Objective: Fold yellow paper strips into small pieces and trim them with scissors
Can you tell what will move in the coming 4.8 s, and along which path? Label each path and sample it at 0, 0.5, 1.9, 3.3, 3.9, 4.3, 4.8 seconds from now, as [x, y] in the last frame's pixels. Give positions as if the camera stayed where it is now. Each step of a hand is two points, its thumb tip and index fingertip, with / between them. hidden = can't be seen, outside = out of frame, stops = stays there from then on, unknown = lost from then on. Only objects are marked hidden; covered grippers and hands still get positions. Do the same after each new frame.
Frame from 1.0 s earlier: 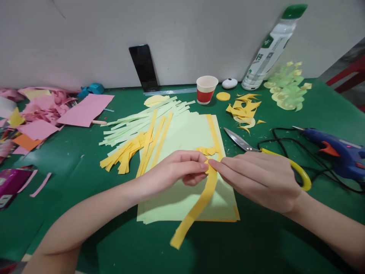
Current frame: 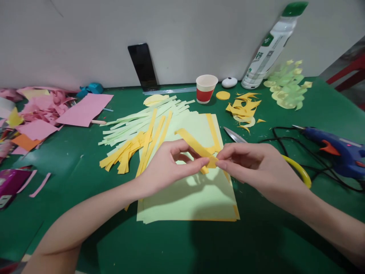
yellow paper strip: [205, 155] [206, 156] [203, 156] [228, 158] [220, 150] [218, 150] [229, 156]
left hand: [210, 162]/[206, 164] [211, 159]/[210, 161] [213, 163]/[209, 167] [216, 172]/[217, 169] [211, 160]/[211, 163] [211, 162]/[208, 162] [211, 166]/[221, 163]
right hand: [213, 164]/[216, 171] [217, 161]/[210, 161] [211, 166]/[213, 184] [218, 163]/[227, 183] [214, 159]/[215, 169] [213, 161]/[217, 171] [214, 168]/[215, 173]

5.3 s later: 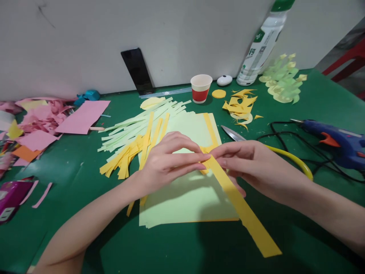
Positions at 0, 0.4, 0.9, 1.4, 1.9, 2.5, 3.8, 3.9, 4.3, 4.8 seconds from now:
yellow paper strip: [221, 177] [212, 151] [206, 165] [204, 161] [227, 179] [217, 156] [216, 158] [215, 158] [211, 167] [211, 170]
left hand: [205, 168]/[221, 164] [208, 163]/[216, 171] [212, 173]/[216, 176] [211, 171]/[216, 171] [209, 173]/[222, 171] [212, 170]/[211, 169] [212, 168]/[220, 179] [213, 168]/[216, 182] [215, 172]/[211, 185] [213, 174]/[217, 182]
right hand: [211, 164]/[206, 169] [214, 164]/[219, 182] [216, 173]/[232, 192] [209, 173]/[220, 192] [213, 173]/[227, 186] [216, 167]/[229, 185] [208, 171]/[218, 190] [208, 172]/[225, 194] [209, 180]/[242, 196] [215, 178]/[235, 190]

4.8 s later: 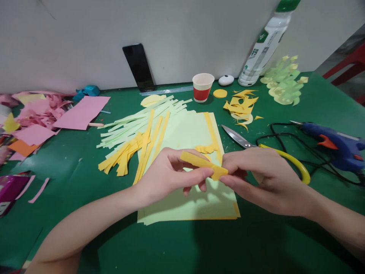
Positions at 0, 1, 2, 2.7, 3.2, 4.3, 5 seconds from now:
yellow paper strip: [212, 167] [211, 167] [220, 163] [219, 172] [216, 169] [215, 167] [221, 167]
left hand: [214, 172]/[218, 179] [210, 172]/[213, 180] [208, 168]/[213, 171] [216, 171]/[217, 174] [210, 170]/[213, 166] [208, 169]/[216, 168] [206, 178]/[217, 174]
right hand: [216, 176]/[236, 188] [214, 175]/[228, 190] [213, 169]/[226, 192] [215, 174]/[234, 191] [211, 176]/[235, 189] [211, 174]/[213, 195] [215, 181]/[223, 198]

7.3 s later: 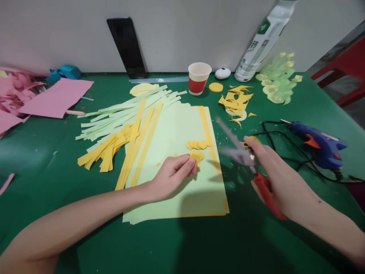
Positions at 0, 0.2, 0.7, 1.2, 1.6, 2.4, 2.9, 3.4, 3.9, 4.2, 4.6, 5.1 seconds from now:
yellow paper strip: [194, 161] [196, 158] [196, 160] [197, 161] [196, 160] [195, 158] [195, 157] [202, 169] [207, 179] [208, 178] [210, 172] [210, 166]
scissors with yellow and red handles: [233, 164] [232, 166] [227, 169] [228, 170] [228, 170] [228, 169] [233, 163] [230, 145] [237, 142] stops
left hand: [196, 160]/[191, 179] [196, 161]/[187, 177] [197, 164]/[183, 177] [197, 166]/[181, 177] [193, 169]/[192, 179] [191, 165]/[194, 179] [196, 160]/[193, 178] [201, 170]/[191, 189] [205, 184]/[180, 199] [206, 175]/[187, 197] [209, 169]/[199, 191] [205, 171]/[205, 170]

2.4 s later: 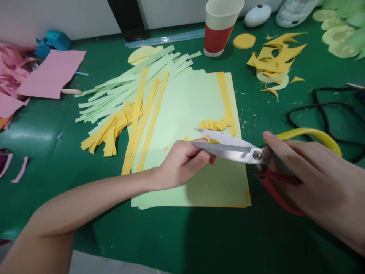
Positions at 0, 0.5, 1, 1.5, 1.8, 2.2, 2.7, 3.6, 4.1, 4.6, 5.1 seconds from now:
yellow paper strip: [212, 142] [213, 141] [224, 157] [239, 177] [243, 175] [247, 166] [246, 157] [246, 162] [251, 166] [242, 166] [245, 167]
scissors with yellow and red handles: [257, 155] [264, 148] [261, 123] hidden hidden hidden hidden hidden hidden hidden hidden
left hand: [206, 151]/[210, 168] [214, 145]/[210, 167] [223, 158]/[207, 183] [234, 183]/[195, 204] [238, 170]/[206, 200] [245, 161]/[224, 193] [235, 163]/[235, 161] [240, 167]/[238, 162] [247, 175]/[243, 164] [248, 168]/[219, 182] [239, 164]/[221, 194]
right hand: [279, 162]/[265, 131] [278, 159]/[268, 132] [281, 141]/[286, 136] [248, 176]/[275, 208] [252, 162]/[258, 196] [236, 177]/[234, 163] [237, 165]/[231, 154] [248, 169]/[224, 150] [250, 175]/[231, 162] [236, 173]/[231, 177] [233, 170]/[235, 171]

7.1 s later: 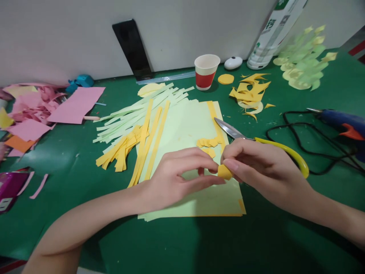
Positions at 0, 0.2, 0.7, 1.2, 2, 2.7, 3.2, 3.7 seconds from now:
yellow paper strip: [225, 172] [224, 172] [223, 172] [223, 180] [215, 169] [213, 170] [206, 164] [206, 164]
left hand: [222, 183]/[222, 178] [221, 183]/[223, 172] [222, 185]/[220, 174] [223, 189]/[216, 202] [213, 170]/[210, 181] [218, 174]/[207, 182] [163, 121]/[162, 125] [162, 128]/[158, 131]
right hand: [221, 159]/[229, 174] [220, 159]/[231, 175] [221, 163]/[227, 180] [224, 170]/[233, 190] [214, 166]/[229, 182] [217, 170]/[233, 186] [214, 152]/[234, 165] [213, 158]/[234, 167]

